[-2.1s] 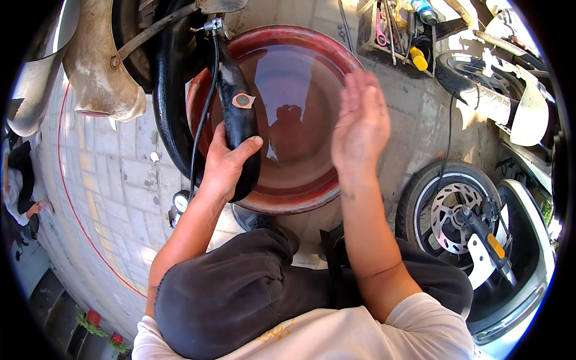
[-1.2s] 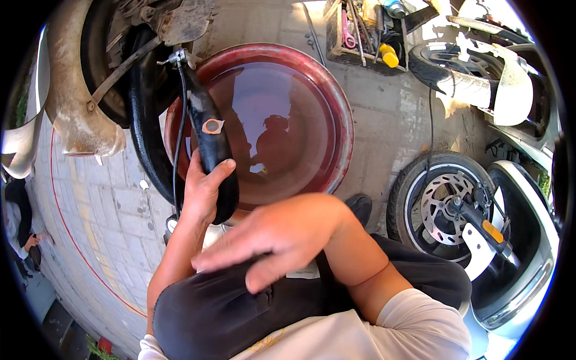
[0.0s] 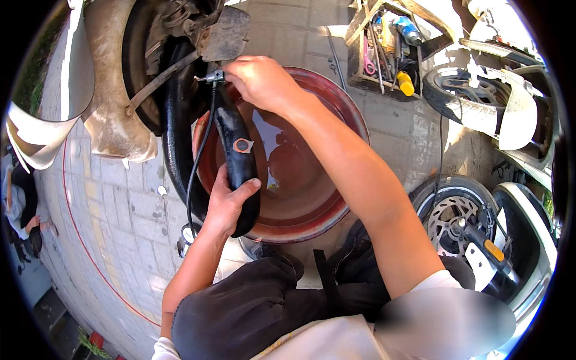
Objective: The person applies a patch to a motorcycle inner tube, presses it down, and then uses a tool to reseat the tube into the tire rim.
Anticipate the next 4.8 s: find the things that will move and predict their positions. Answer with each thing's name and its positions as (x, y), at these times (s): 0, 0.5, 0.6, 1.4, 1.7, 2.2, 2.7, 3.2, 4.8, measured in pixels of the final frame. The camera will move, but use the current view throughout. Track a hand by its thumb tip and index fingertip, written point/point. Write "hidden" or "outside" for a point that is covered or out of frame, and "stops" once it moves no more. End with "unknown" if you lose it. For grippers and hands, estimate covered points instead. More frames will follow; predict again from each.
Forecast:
black rubber inner tube: (241, 164) (239, 140) (237, 162) (232, 154) (225, 145) (218, 144) (227, 157) (225, 174) (216, 143)
black air hose with pressure gauge: (198, 157) (132, 253) (197, 242) stops
thick-handled metal tool with thin shaft: hidden hidden hidden hidden hidden (408, 54) (386, 44) (249, 141) (243, 89)
long twisted metal rod: (377, 61) (377, 61) (377, 61) (377, 61) (377, 61) (377, 61) (377, 61) (377, 61) (374, 44)
left hand: (259, 181)/(244, 165) (256, 175)/(245, 159) (251, 175)/(241, 158) (234, 162)/(231, 149) (223, 145)/(214, 126) (225, 151)/(207, 127) (237, 157)/(236, 145) (229, 155)/(229, 155) (221, 121)/(206, 115)
right hand: (231, 79)/(227, 74) (154, 193)/(148, 172) (153, 258)/(144, 239) (227, 139)/(229, 144) (238, 135)/(249, 143) (393, 54)/(394, 52) (405, 67)/(398, 54) (230, 129)/(270, 148) (367, 61)/(363, 64)

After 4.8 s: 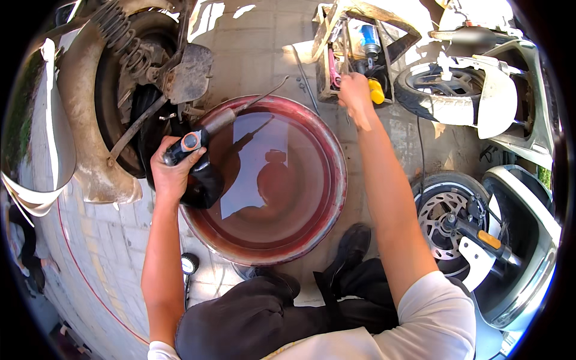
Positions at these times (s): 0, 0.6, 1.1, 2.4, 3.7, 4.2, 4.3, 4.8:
thick-handled metal tool with thin shaft: (220, 121) (217, 104) (218, 101) (214, 103) (211, 104) (212, 105) (220, 94) (223, 94)
long twisted metal rod: (347, 58) (218, 151) (216, 151) (216, 145) (215, 139) (214, 138) (333, 117) (334, 119)
left hand: (202, 153)/(188, 149) (203, 136)/(188, 135) (192, 136)/(183, 133) (191, 134)/(181, 132) (202, 133)/(189, 136) (201, 134)/(191, 135) (204, 133)/(193, 134) (207, 133)/(192, 137)
right hand: (341, 77)/(337, 80) (271, 197)/(267, 186) (270, 197)/(267, 188) (266, 191)/(263, 188) (265, 188)/(261, 184) (263, 189)/(259, 185) (274, 190)/(266, 184) (261, 194)/(258, 190)

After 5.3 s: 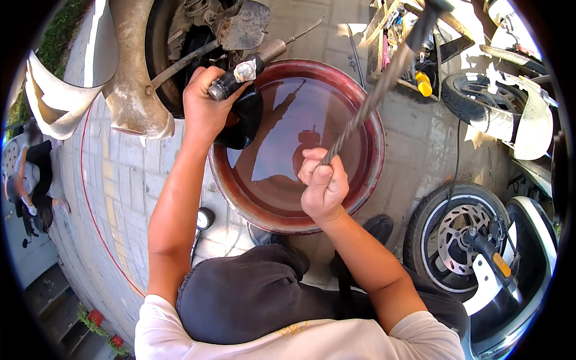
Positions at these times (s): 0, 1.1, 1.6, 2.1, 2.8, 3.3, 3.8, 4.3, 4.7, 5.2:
black rubber inner tube: (240, 119) (235, 126) (233, 127) (237, 128) (237, 126) (251, 119) (297, 55) (293, 53) (269, 72) (269, 72)
thick-handled metal tool with thin shaft: (272, 51) (261, 60) (260, 64) (265, 65) (276, 80) (298, 112) (427, 77) (425, 76) hidden hidden
long twisted metal rod: (380, 90) (258, 106) (262, 99) (257, 97) (387, 65) stops
left hand: (245, 86)/(227, 83) (227, 90)/(223, 82) (225, 91)/(224, 85) (246, 95)/(228, 91) (253, 109)/(232, 99) (246, 106)/(236, 93) outside (298, 23)/(288, 22) (191, 168)/(197, 170) (205, 156)/(216, 165)
right hand: (308, 157)/(299, 150) (299, 159)/(296, 157) (304, 151)/(300, 151) (298, 160)/(291, 159) (351, 73)/(366, 50) (307, 126)/(318, 112) (394, 117)/(405, 112) (401, 88)/(397, 93) (386, 75)/(389, 79) (381, 113)/(371, 126)

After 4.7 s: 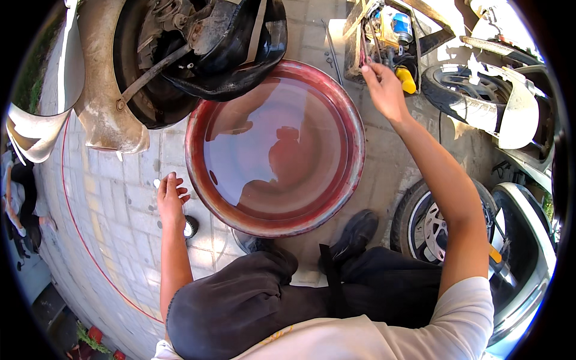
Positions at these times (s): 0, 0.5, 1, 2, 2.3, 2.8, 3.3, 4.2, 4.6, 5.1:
black rubber inner tube: (239, 67) (239, 67) (239, 67) (239, 67) (239, 67) (239, 67) (211, 141) (190, 134) (178, 131) (169, 118)
round red basin: (275, 148) (278, 149) (331, 166) (372, 166) (374, 168) (388, 154) stops
left hand: (171, 172)/(177, 173) (184, 159)/(196, 167) (238, 160)/(248, 174) (301, 157)/(307, 175) (304, 162)/(310, 180) (241, 136)/(229, 134) (201, 143)/(205, 134) (167, 128)/(181, 129) (175, 152)/(190, 150) (171, 140)/(178, 134)
right hand: (367, 67)/(371, 71) (362, 105)/(353, 118) (415, 135)/(404, 145) (440, 148)/(434, 155) (443, 149)/(436, 156) (369, 227)/(365, 224) (247, 235)/(252, 226) (218, 42)/(212, 44) (231, 21)/(219, 27) (224, 31)/(216, 35)

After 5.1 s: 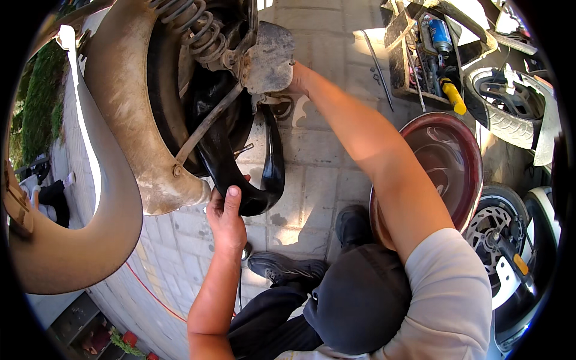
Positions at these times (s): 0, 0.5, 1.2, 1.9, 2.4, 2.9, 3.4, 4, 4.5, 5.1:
black rubber inner tube: (232, 171) (233, 171) (234, 176) (228, 173) (234, 175) (242, 172) (215, 196) (215, 188) (210, 193) (216, 184)
dusty black motorcycle wheel with tire: (198, 103) (198, 103) (198, 103) (198, 103) (198, 103) (198, 103) (198, 103) (198, 103) (177, 111) (177, 109)
left hand: (233, 187)/(235, 174) (232, 190)/(242, 181) (218, 186)/(234, 170) (225, 183)/(241, 172) (242, 198)/(259, 184) (252, 189)/(248, 174) (207, 211)/(209, 190) (214, 205)/(223, 184) (213, 165)/(202, 154) (220, 159)/(212, 147)
right hand: (264, 52)/(256, 56) (267, 23)/(259, 24) (269, 26)/(260, 29) (222, 15)/(219, 6) (222, 14)/(215, 1) (278, 72)/(284, 96) (262, 148)/(262, 153) (297, 161)/(268, 182) (258, 157)/(245, 162) (259, 152)/(252, 155)

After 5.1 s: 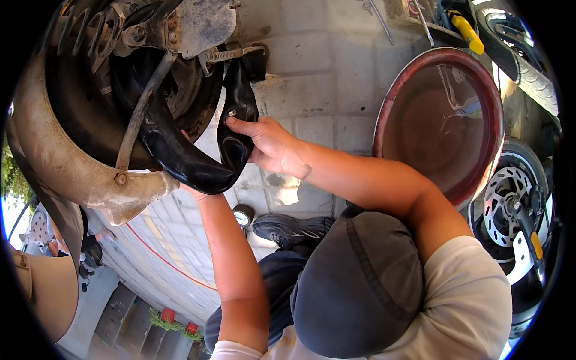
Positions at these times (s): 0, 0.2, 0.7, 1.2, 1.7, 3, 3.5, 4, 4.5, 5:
black rubber inner tube: (193, 162) (195, 163) (195, 161) (194, 160) (194, 161) (205, 150) outside (237, 35) (247, 69) (247, 69)
long twisted metal rod: (423, 22) (423, 22) (423, 22) (423, 22) (423, 22) (423, 22) outside (515, 63) (291, 106) (287, 41)
dusty black motorcycle wheel with tire: (135, 99) (134, 101) (136, 100) (137, 96) (139, 94) (139, 75) (135, 82) (135, 82) (152, 87) (151, 87)
left hand: (193, 135)/(183, 123) (209, 113)/(195, 107) (202, 123)/(189, 113) (202, 118)/(190, 112) (206, 121)/(195, 115) (187, 164)/(188, 151) (279, 14)/(220, 1) (292, 65)/(255, 25) (202, 134)/(175, 133) (191, 133)/(163, 133)
right hand: (229, 118)/(225, 122) (231, 117)/(227, 122) (231, 118)/(227, 123) (229, 117)/(226, 122) (230, 117)/(226, 122) (313, 53)/(308, 58) outside unknown

